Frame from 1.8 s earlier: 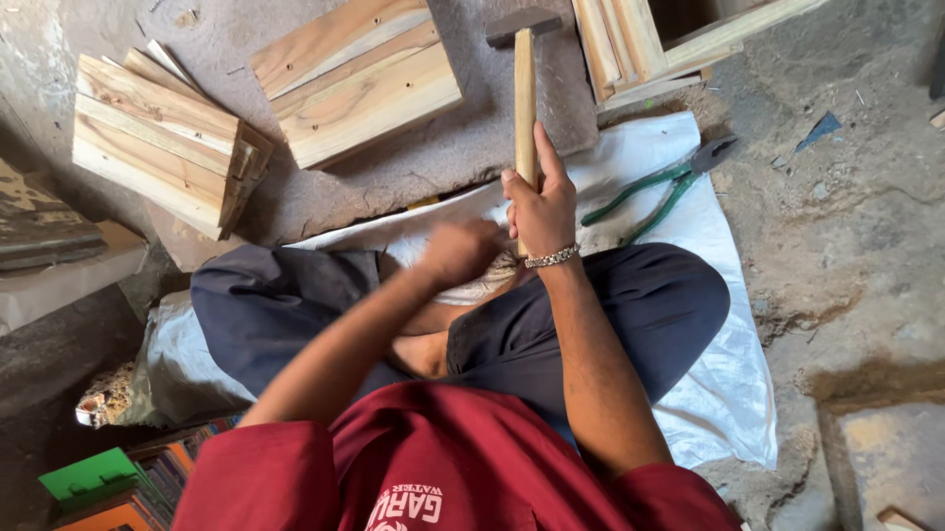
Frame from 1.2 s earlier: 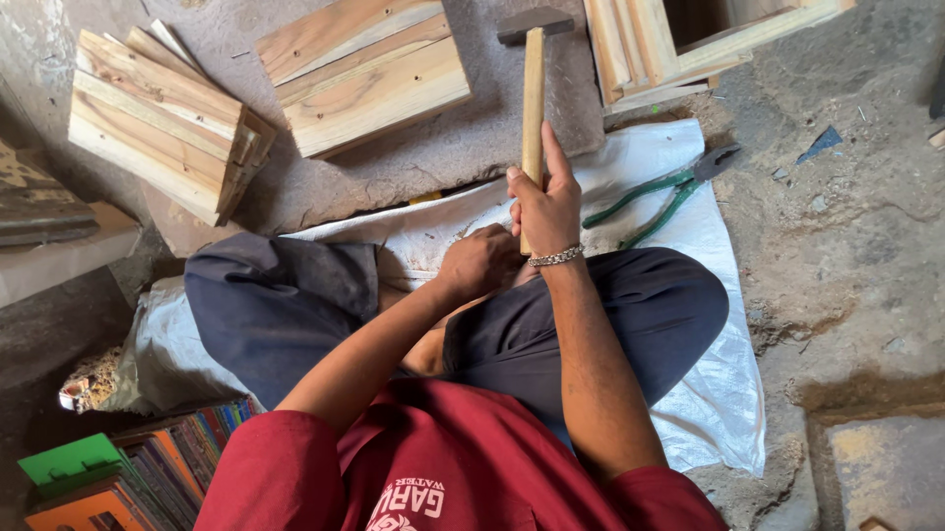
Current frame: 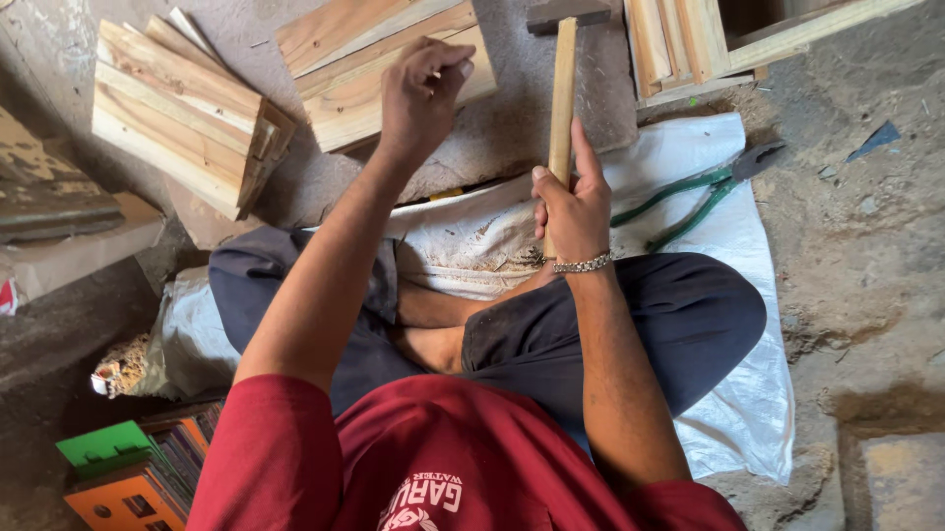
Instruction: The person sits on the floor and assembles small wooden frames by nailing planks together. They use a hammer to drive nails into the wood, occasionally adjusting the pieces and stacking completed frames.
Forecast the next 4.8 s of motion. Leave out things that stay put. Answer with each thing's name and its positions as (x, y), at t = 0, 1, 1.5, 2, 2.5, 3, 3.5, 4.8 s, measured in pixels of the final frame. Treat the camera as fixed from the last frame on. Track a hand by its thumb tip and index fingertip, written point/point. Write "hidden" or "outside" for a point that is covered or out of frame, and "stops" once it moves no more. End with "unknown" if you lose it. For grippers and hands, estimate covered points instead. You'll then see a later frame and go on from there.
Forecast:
wooden-handled hammer: (563, 100) (558, 88) (506, 113) (507, 103) (525, 77) (498, 134) (564, 141) (567, 149)
small wooden plank box: (376, 62) (376, 62) (372, 71) (378, 63) (378, 60) (385, 64) hidden (430, 97)
left hand: (463, 63)/(467, 54) (473, 45)/(478, 37) (475, 61)/outside (479, 62)/outside (439, 46)/outside (440, 49)/(404, 3) unknown
right hand: (538, 174)/(573, 119) (532, 173)/(567, 115) (519, 211)/(530, 153) (522, 206)/(530, 148) (531, 194)/(546, 140) (515, 227)/(520, 177) (542, 211)/(581, 162) (429, 231)/(441, 184)

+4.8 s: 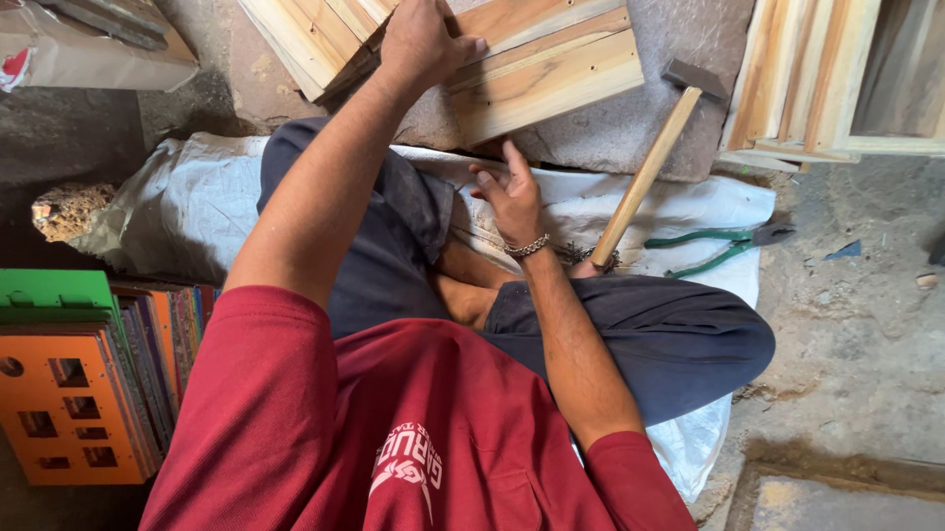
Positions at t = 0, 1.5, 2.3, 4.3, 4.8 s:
small wooden plank box: (532, 59) (541, 55) (510, 91) stops
left hand: (481, 46)/(448, 30) (488, 28)/outside (496, 110)/(460, 36) unknown
right hand: (482, 176)/(505, 141) (549, 168)/(605, 153) (556, 167)/(607, 114) (598, 35)/(620, 31) (599, 58)/(607, 42)

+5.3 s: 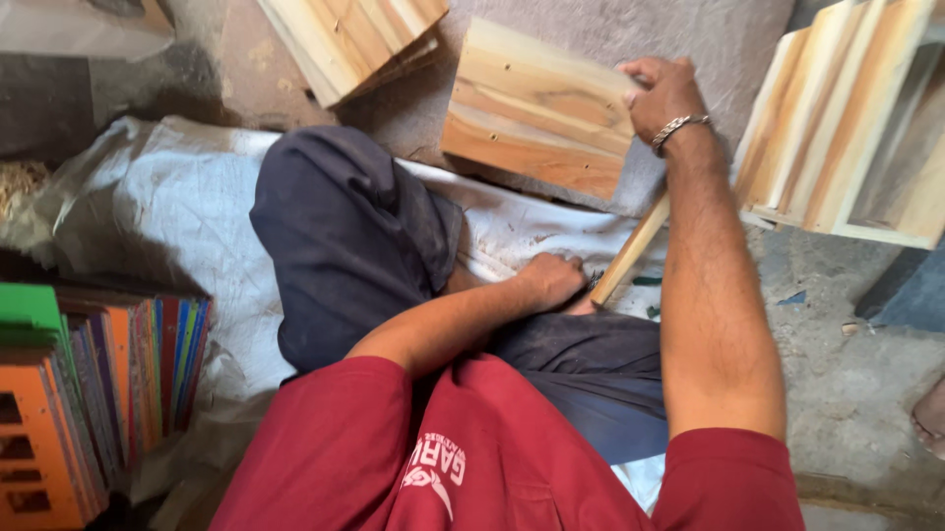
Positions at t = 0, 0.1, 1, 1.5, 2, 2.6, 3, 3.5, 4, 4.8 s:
wooden-handled hammer: (644, 236) (644, 236) (644, 236) (644, 236) (644, 236) (644, 236) (695, 189) (708, 150) (796, 98) (758, 86)
small wooden plank box: (540, 112) (539, 118) (564, 121) (583, 118) (581, 112) (578, 109) (576, 103) (570, 106) (560, 109) (560, 113)
left hand: (575, 290)/(572, 284) (575, 293)/(570, 285) (558, 291)/(567, 291) (590, 206)/(602, 200) (635, 67)/(643, 57) (635, 65)/(641, 57) (627, 65)/(639, 58) (622, 80)/(634, 20) (621, 80)/(626, 11) (606, 67)/(618, 3)
right hand: (624, 100)/(625, 80) (622, 97)/(624, 77) (633, 102)/(639, 93) (641, 95)/(645, 84) (635, 90)/(638, 73) (636, 94)/(638, 77) (634, 218)/(673, 217) (639, 228)/(692, 190) (676, 205)/(737, 167) (686, 204)/(743, 167)

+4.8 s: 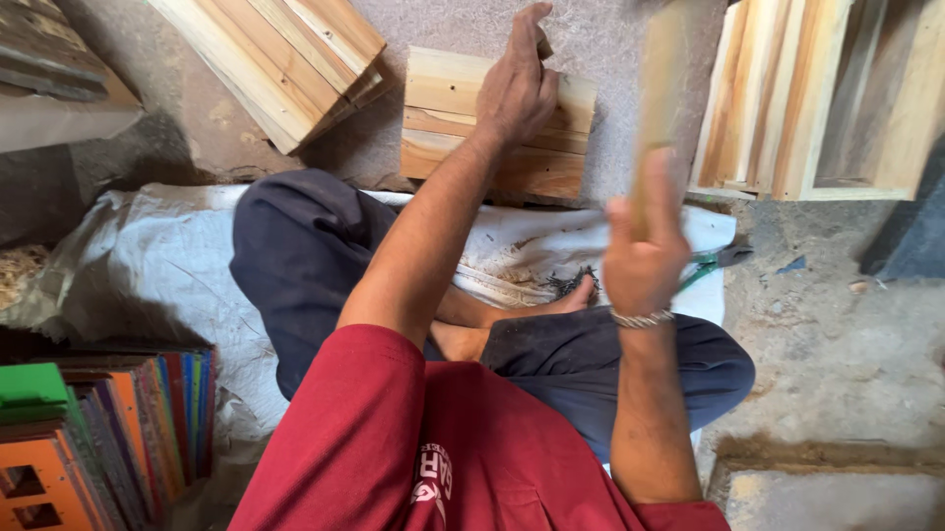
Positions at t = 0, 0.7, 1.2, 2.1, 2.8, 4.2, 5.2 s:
wooden-handled hammer: (661, 89) (626, 172) (610, 164) (615, 157) (600, 135) (604, 140) (472, 88)
small wooden plank box: (498, 125) (494, 124) (492, 136) (492, 136) (478, 122) (498, 120) (493, 122)
left hand: (544, 67)/(543, 5) (544, 62)/(543, 8) (542, 284)/(540, 271) (523, 254)/(523, 253) (420, 115)/(420, 106) (453, 43)/(455, 34) (451, 52)/outside
right hand: (628, 200)/(674, 159) (586, 229)/(630, 189) (570, 208)/(605, 175) (575, 205)/(612, 179) (460, 58)/(459, 48) (577, 212)/(614, 172) (503, 187)/(515, 135)

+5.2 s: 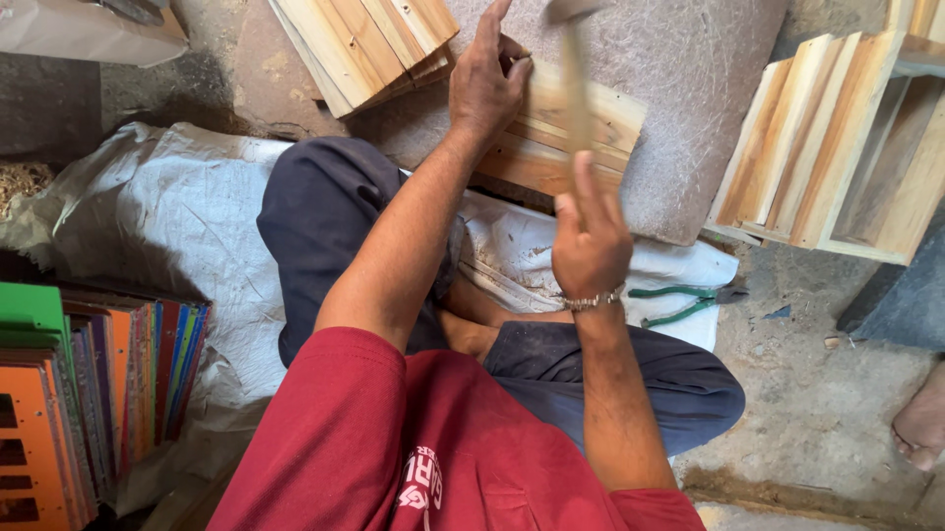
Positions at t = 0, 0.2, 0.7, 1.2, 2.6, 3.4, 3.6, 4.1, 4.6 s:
wooden-handled hammer: (577, 96) (583, 98) (590, 88) (591, 80) (700, 215) (713, 202) (717, 198) (712, 198) (738, 192)
left hand: (526, 58)/outside (523, 57)/outside (501, 53)/outside (492, 49)/outside (582, 291)/(578, 289) (662, 117)/(661, 115) (661, 117)/(663, 113) (660, 122)/(665, 117) (640, 129)/(667, 70)
right hand: (565, 196)/(593, 149) (573, 196)/(600, 145) (576, 188)/(605, 142) (562, 190)/(593, 146) (652, 236)/(670, 210) (658, 231)/(676, 206) (659, 230)/(679, 204) (654, 231)/(675, 206) (662, 258)/(699, 225)

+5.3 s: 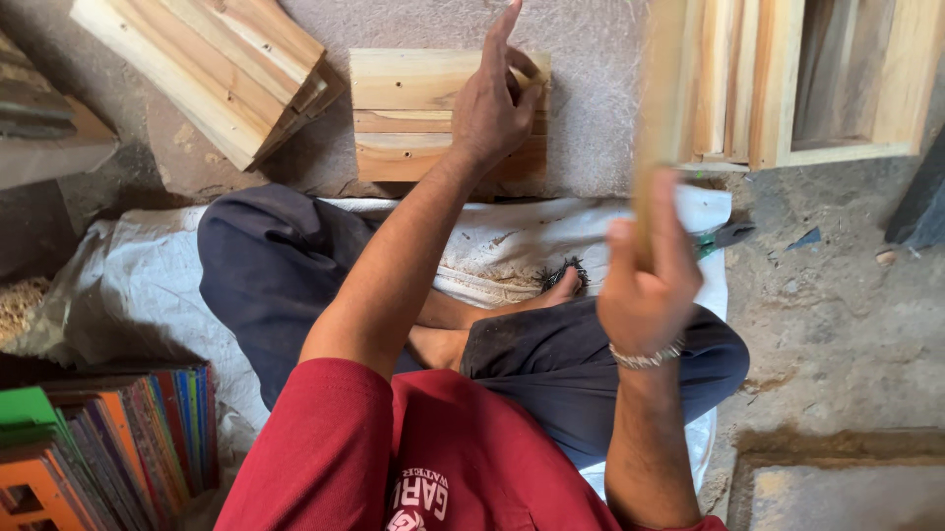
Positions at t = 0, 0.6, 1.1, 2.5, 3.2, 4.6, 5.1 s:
wooden-handled hammer: (660, 96) (836, 196) (595, 173) (586, 210) (595, 201) (578, 202) (564, 202)
small wooden plank box: (449, 117) (456, 115) (455, 118) (435, 82) (430, 89) (423, 98) (421, 94)
left hand: (536, 88)/(510, 4) (517, 80)/(503, 7) (522, 88)/(516, 30) (512, 171)/(527, 41) (521, 174)/(528, 45) (519, 171)/(526, 48) (508, 170)/(523, 49)
right hand: (625, 228)/(677, 185) (661, 245)/(737, 222) (565, 244)/(607, 206) (558, 276)/(591, 236) (564, 268)/(588, 231) (556, 269)/(584, 229) (539, 272)/(573, 230)

